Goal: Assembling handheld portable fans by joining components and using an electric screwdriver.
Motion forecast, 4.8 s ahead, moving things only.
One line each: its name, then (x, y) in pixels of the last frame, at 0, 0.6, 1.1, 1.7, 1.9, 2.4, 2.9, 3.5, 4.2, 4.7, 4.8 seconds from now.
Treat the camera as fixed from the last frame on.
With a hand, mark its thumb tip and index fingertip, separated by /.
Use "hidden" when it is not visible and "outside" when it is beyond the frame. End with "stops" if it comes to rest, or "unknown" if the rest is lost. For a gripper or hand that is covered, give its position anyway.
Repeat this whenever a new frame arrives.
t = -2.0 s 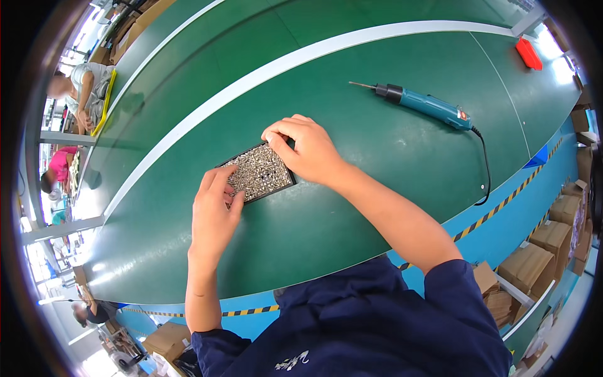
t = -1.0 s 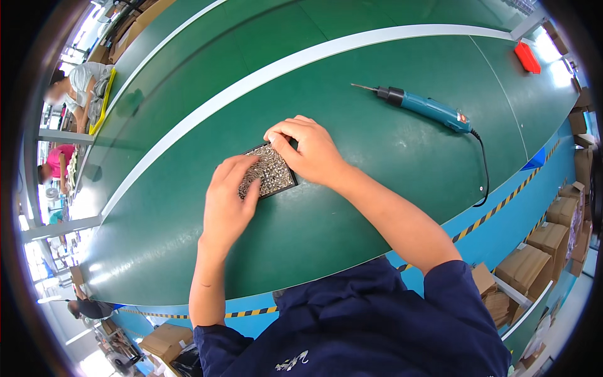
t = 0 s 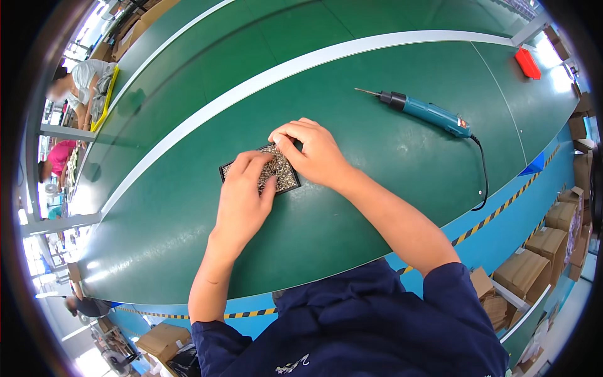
black tray of small screws: (261, 173) (259, 171) (273, 165) (301, 156) (298, 157) (294, 156) (299, 164) (301, 161) (296, 156) (293, 152) (293, 152)
left hand: (270, 180)/(268, 158) (246, 187)/(244, 170) (289, 169)/(277, 147) (305, 154)/(293, 126) (300, 150)/(299, 131) (294, 159)/(290, 140) (305, 167)/(291, 136) (308, 168)/(290, 136) unknown

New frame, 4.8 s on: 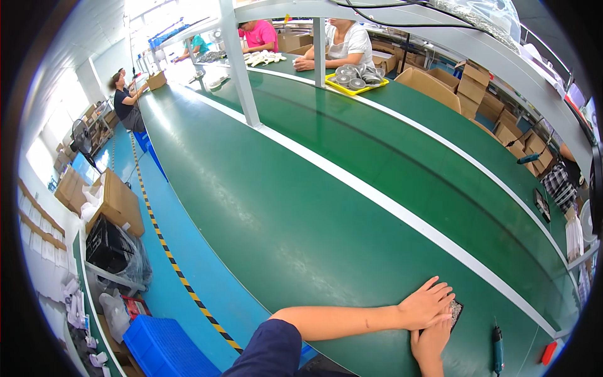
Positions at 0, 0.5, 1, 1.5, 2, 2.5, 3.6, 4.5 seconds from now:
black tray of small screws: (439, 309) (438, 308) (438, 308) (439, 309) (439, 308) (439, 308) (429, 308) (421, 304)
right hand: (414, 324)/(437, 301) (414, 320)/(435, 297) (415, 319)/(432, 294) (422, 330)/(444, 303) (417, 323)/(443, 296) (423, 325)/(455, 300) (432, 328)/(452, 301) (466, 306)/(463, 289)

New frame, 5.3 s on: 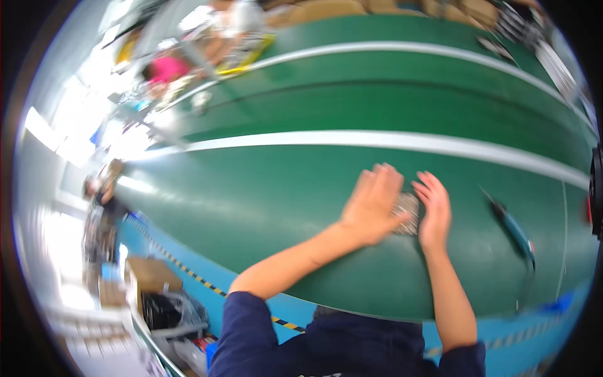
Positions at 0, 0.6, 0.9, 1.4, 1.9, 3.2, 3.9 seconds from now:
black tray of small screws: (390, 213) (371, 211) (383, 216) (383, 215) (383, 214) (379, 213) (385, 214)
left hand: (405, 215)/(394, 174) (417, 218)/(412, 177) (434, 221)/(428, 182) unknown
right hand: (432, 192)/(425, 175) (437, 190)/(423, 174) (454, 192)/(441, 178) (450, 188)/(436, 176) (446, 189)/(433, 177) stops

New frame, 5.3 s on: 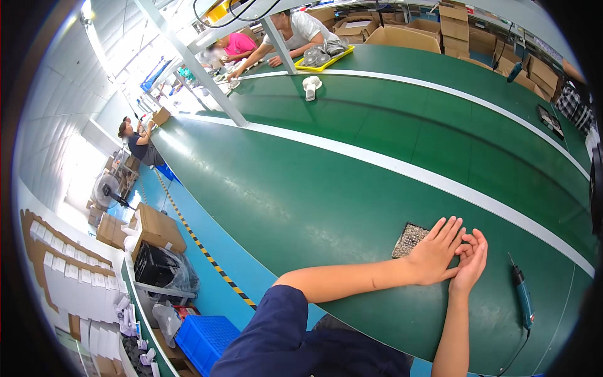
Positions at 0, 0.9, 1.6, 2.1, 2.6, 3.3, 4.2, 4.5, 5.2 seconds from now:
right hand: (484, 242)/(474, 230) (479, 243)/(469, 230) (480, 241)/(469, 229) (481, 242)/(470, 230) (480, 242)/(469, 229) (464, 238)/(454, 226) (491, 242)/(481, 229) (496, 243)/(486, 230) (496, 241)/(486, 229)

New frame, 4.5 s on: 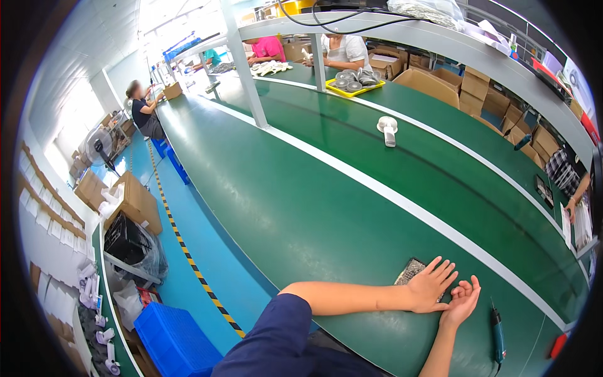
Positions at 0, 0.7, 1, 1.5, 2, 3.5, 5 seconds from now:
black tray of small screws: (418, 281) (417, 277) (416, 277) (414, 276) (416, 281) (430, 291) (428, 304)
white handheld fan: (388, 130) (388, 130) (388, 130) (388, 130) (388, 130) (388, 130) (399, 197)
left hand: (448, 306)/(453, 272) (448, 302)/(452, 268) (445, 302)/(450, 268) (443, 298)/(445, 263) (435, 298)/(439, 262) (439, 303)/(446, 269) (372, 217)/(384, 210)
right hand: (480, 287)/(472, 275) (479, 285)/(472, 274) (479, 286)/(471, 274) (477, 283)/(469, 272) (474, 286)/(467, 275) (466, 292)/(470, 281) (429, 308)/(449, 294)

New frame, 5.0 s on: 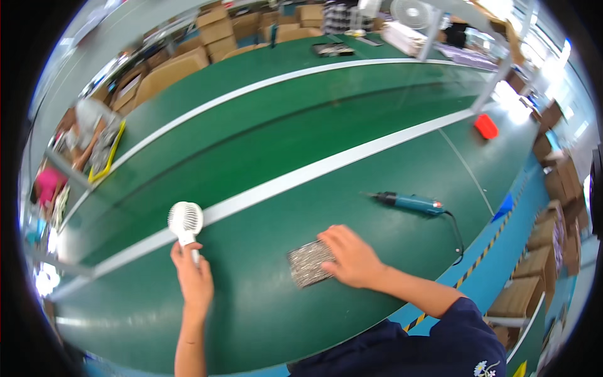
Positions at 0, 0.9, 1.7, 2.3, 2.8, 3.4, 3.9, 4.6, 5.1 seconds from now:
black tray of small screws: (316, 261) (318, 272) (292, 272) (284, 264) (302, 269) (302, 264) (305, 268) (319, 267) (323, 259)
white handheld fan: (187, 229) (235, 263) stops
left hand: (198, 259)/(196, 245) (320, 276)/(300, 252) (291, 272)/(279, 253) (281, 264)/(270, 246) (304, 270)/(290, 251) (298, 262)/(287, 244) (302, 265)/(292, 247) (319, 286)/(288, 244) (326, 285)/(299, 237)
right hand: (320, 263)/(323, 233) (333, 269)/(328, 244) (298, 272)/(300, 247) (290, 266)/(292, 241) (305, 271)/(308, 247) (304, 265)/(308, 240) (309, 267)/(312, 242) (320, 254)/(321, 233) (328, 250)/(331, 223)

